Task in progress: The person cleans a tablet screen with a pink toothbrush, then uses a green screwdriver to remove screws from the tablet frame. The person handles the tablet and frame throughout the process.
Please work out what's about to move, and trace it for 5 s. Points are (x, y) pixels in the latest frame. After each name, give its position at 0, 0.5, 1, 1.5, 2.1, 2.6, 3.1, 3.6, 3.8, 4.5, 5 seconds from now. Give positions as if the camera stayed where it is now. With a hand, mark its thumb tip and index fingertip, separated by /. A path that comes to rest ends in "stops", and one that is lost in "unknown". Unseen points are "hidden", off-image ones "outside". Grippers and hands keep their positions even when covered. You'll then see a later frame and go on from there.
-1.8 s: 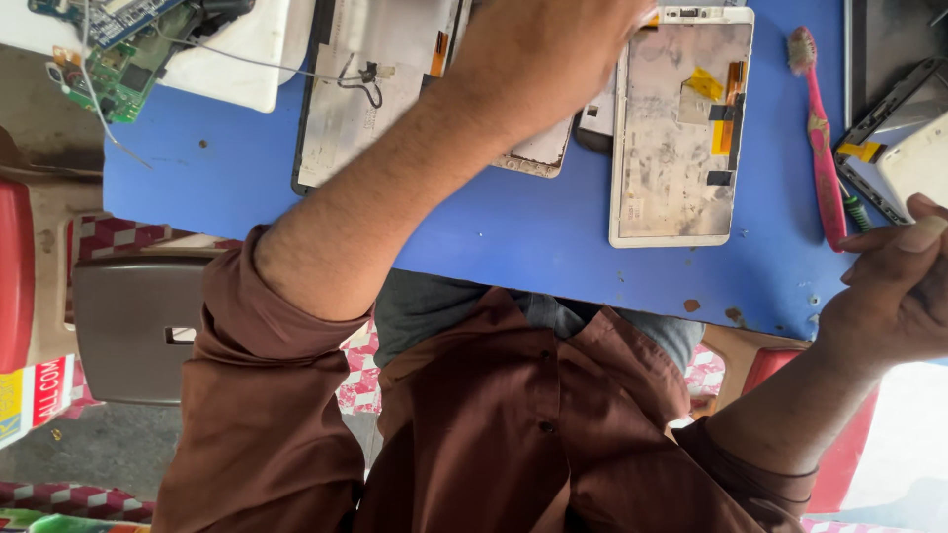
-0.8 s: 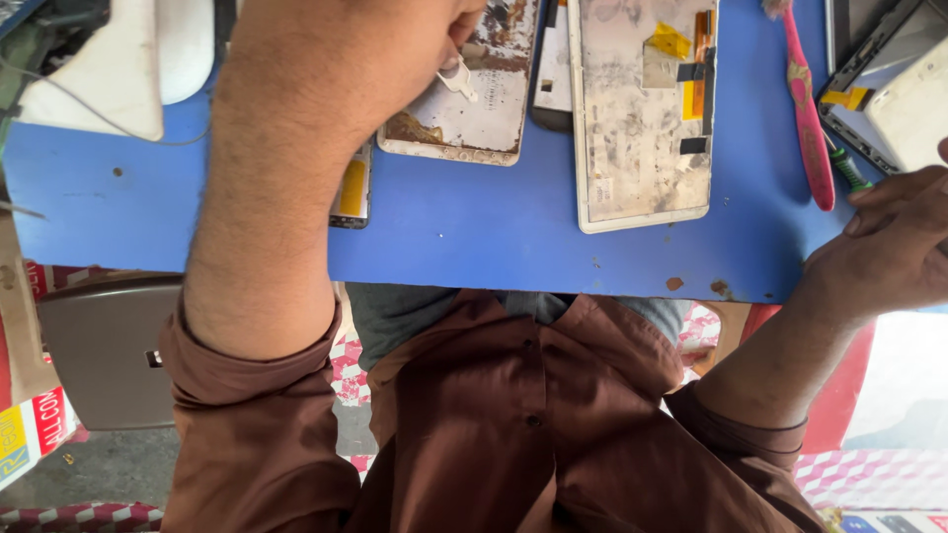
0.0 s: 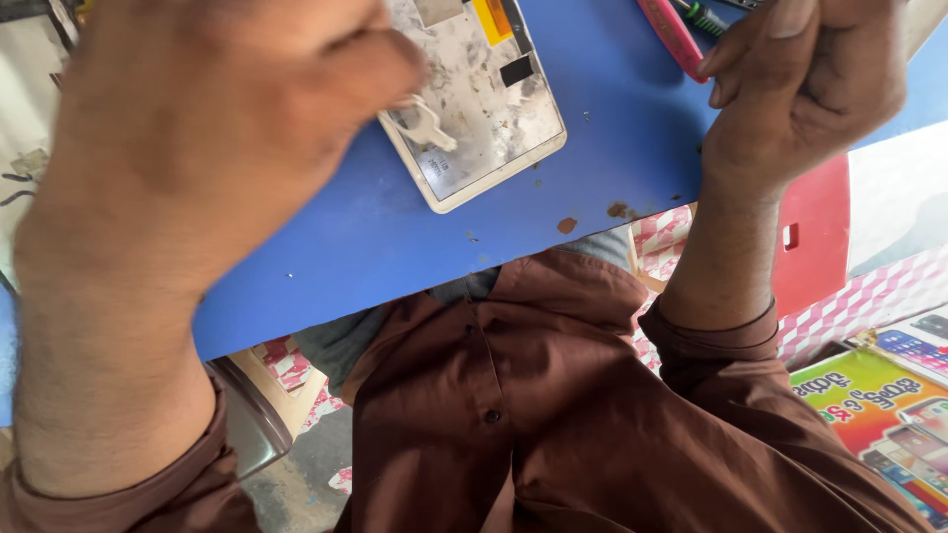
small white plastic bracket: (419, 123) (514, 119) hidden hidden hidden hidden hidden (518, 141) (519, 103) hidden hidden
left hand: (389, 64)/(357, 78) (535, 50)/(520, 48) (540, 104)/(519, 92) (537, 114)/(518, 105) (530, 129)/(527, 112) (542, 152)/(540, 114) (549, 130)/(530, 91) (546, 130)/(533, 91) (537, 134)/(539, 83) (535, 78)/(534, 69) (535, 78)/(535, 64)
right hand: outside/(768, 7) outside/(754, 18) outside/(778, 11) (813, 12)/(778, 10) (818, 7)/(777, 16) (826, 15)/(785, 23) (825, 30)/(784, 27) (827, 29)/(787, 28) (863, 41)/(820, 29) (601, 171)/(615, 134) (540, 188)/(533, 161)

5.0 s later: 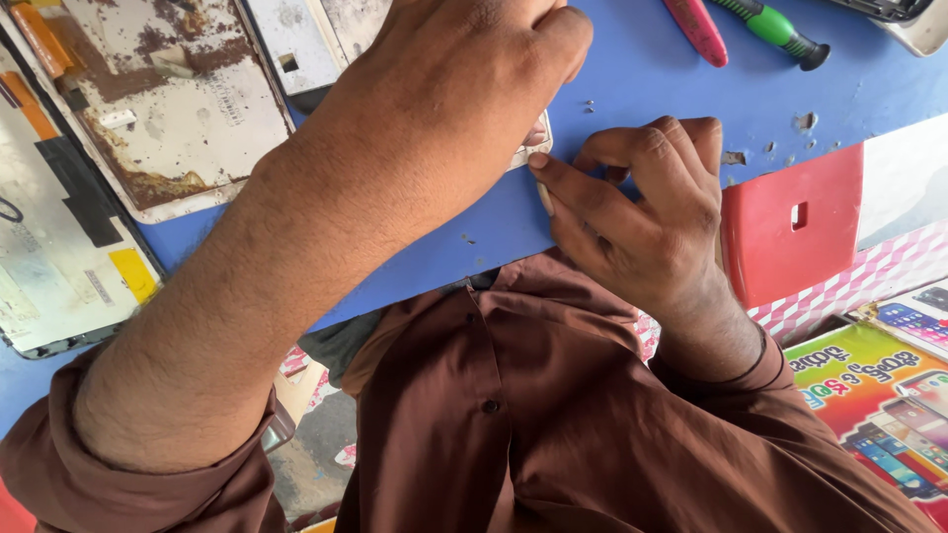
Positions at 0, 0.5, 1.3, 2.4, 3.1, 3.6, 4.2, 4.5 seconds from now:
green and black screwdriver: (770, 25) (770, 25) (799, 26) (828, 31) (896, 174) (808, 124) (784, 155) (763, 163)
left hand: (542, 70)/(542, 54) (533, 91)/(556, 45) (549, 131)/(560, 71) (523, 75)/(535, 62) (536, 97)/(547, 66) (530, 82)/(541, 63) (561, 112)/(534, 68) (565, 116)/(530, 72)
right hand: (549, 185)/(542, 160) (558, 185)/(557, 172) (809, 35)/(850, 6) (827, 79)/(845, 71) (934, 229)/(899, 168) (778, 115)/(891, 83) (748, 147)/(858, 138) (733, 157)/(812, 129)

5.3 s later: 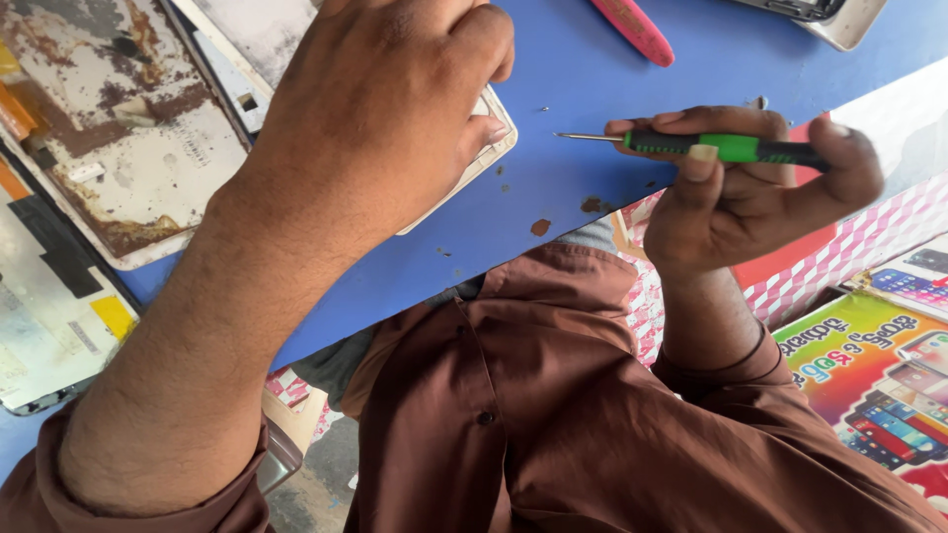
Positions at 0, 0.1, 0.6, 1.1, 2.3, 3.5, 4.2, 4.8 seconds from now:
green and black screwdriver: (727, 148) (729, 151) (696, 134) (666, 140) (646, 133) (710, 37) (750, 46) (760, 64)
tiny metal screw: (557, 135) (557, 141) (515, 153) (509, 155) (494, 157) hidden (550, 113) hidden
left hand: (503, 125)/(468, 88) (486, 118)/(470, 86) (464, 74)/(474, 62) (475, 86)/(467, 96) (494, 106)/(472, 120) (525, 143)/(506, 116) (534, 108)/(507, 100) (547, 105)/(523, 99)
right hand: (707, 141)/(790, 104) (701, 148)/(814, 116) (666, 153)/(835, 112) (650, 152)/(673, 93) (627, 134)/(796, 73) (701, 47)/outside (740, 48)/outside (735, 82)/(894, 14)

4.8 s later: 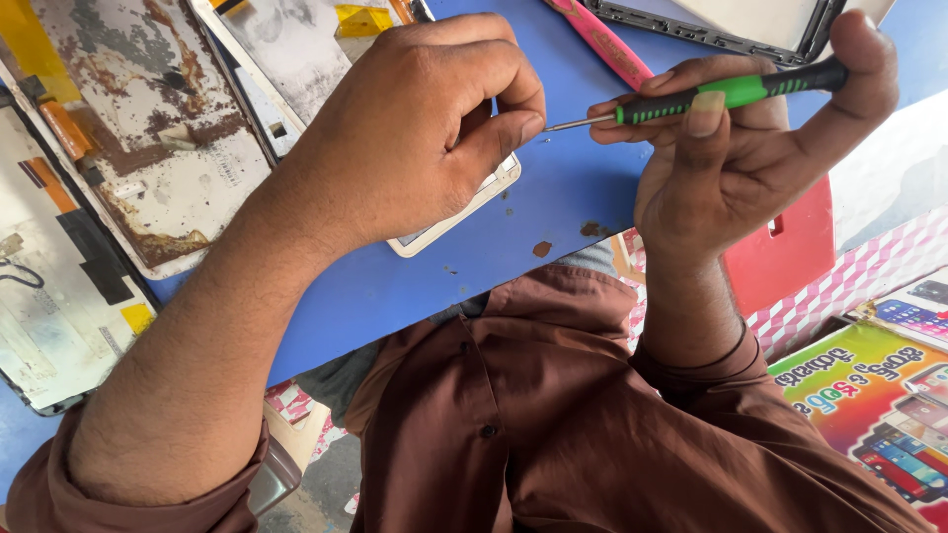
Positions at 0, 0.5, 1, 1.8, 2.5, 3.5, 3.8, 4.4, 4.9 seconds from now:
green and black screwdriver: (730, 93) (731, 94) (739, 113) (736, 104) (656, 128) (628, 148) (619, 150) (586, 170) (536, 185)
tiny metal screw: hidden hidden hidden (548, 130) (502, 171) (507, 182) (502, 183) hidden hidden
left hand: (541, 129)/(518, 123) (539, 131)/(517, 125) (547, 134)/(522, 126) (547, 118)/(507, 92) (501, 153)/(465, 119) (493, 152)/(466, 118) (497, 150)/(468, 119) (490, 148)/(468, 111) (478, 137)/(468, 102)
right hand: (708, 109)/(844, 50) (712, 109)/(845, 58) (711, 121)/(854, 85) (718, 112)/(867, 73) (637, 159)/(666, 104) (615, 160)/(782, 124) (612, 157)/(762, 116) (585, 173)/(708, 144) (531, 190)/(575, 169)

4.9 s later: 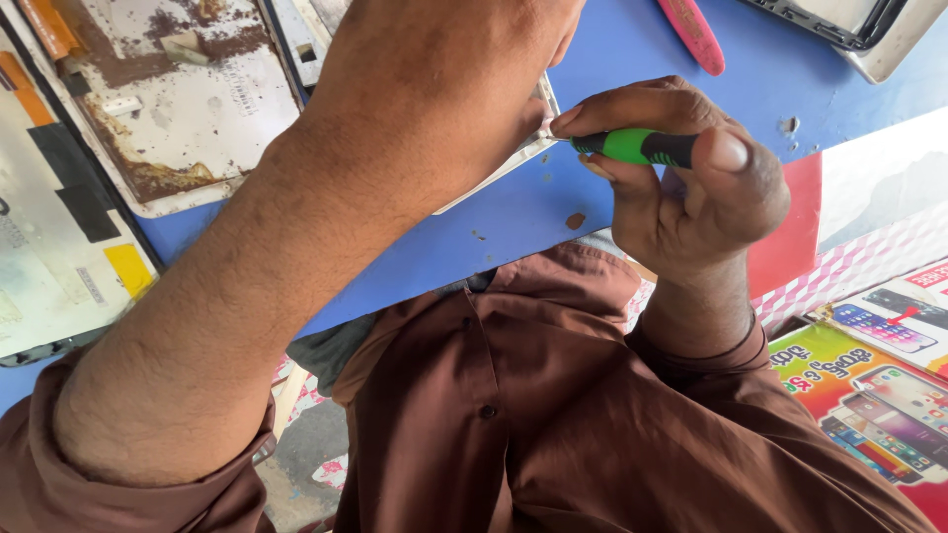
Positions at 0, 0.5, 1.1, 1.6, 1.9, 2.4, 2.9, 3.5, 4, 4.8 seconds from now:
green and black screwdriver: (628, 145) (612, 154) (646, 140) (639, 140) (627, 154) (630, 135) (606, 148) (617, 141) (634, 142) (639, 136)
right hand: (603, 152)/(714, 128) (547, 169)/(654, 128) (577, 166)/(720, 112) (576, 156)/(746, 95) (556, 160)/(694, 105) (572, 157)/(724, 101) (566, 154)/(657, 128) (637, 109)/(693, 105) (609, 124)/(732, 121) (618, 115)/(716, 95)

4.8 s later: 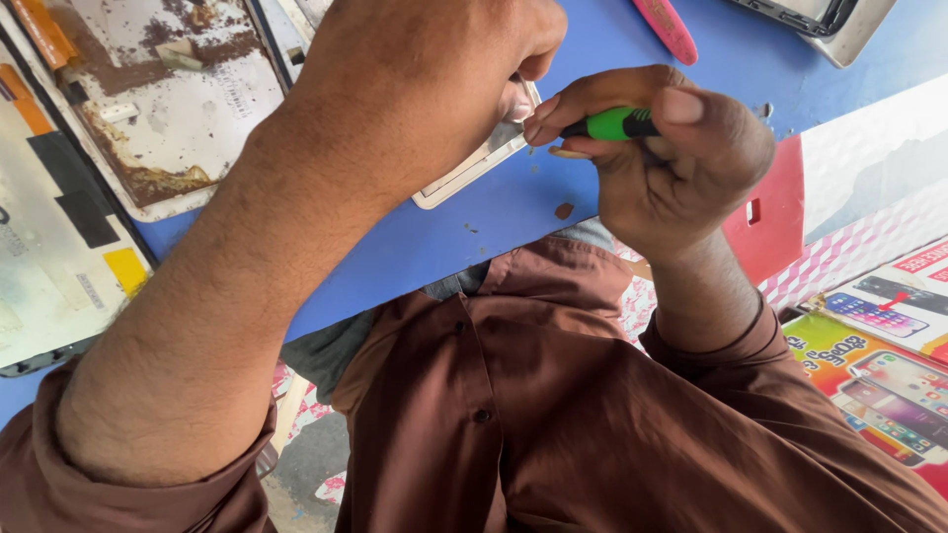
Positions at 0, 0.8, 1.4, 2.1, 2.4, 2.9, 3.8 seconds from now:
green and black screwdriver: (609, 124) (618, 139) (792, 8) (774, 9) (772, 29) (799, 12) outside
tiny metal screw: hidden hidden (631, 68) (606, 107) (600, 107) (611, 106) hidden
left hand: (532, 87)/(507, 76) (526, 72)/(498, 79) (537, 112)/(521, 66) (483, 238)/(448, 173) (451, 212)/(411, 205) (450, 211)/(424, 201) (220, 278)/(138, 311)
right hand: (591, 107)/(673, 77) (591, 121)/(711, 108) (776, 13)/outside outside (730, 29)/outside (761, 12)/outside outside

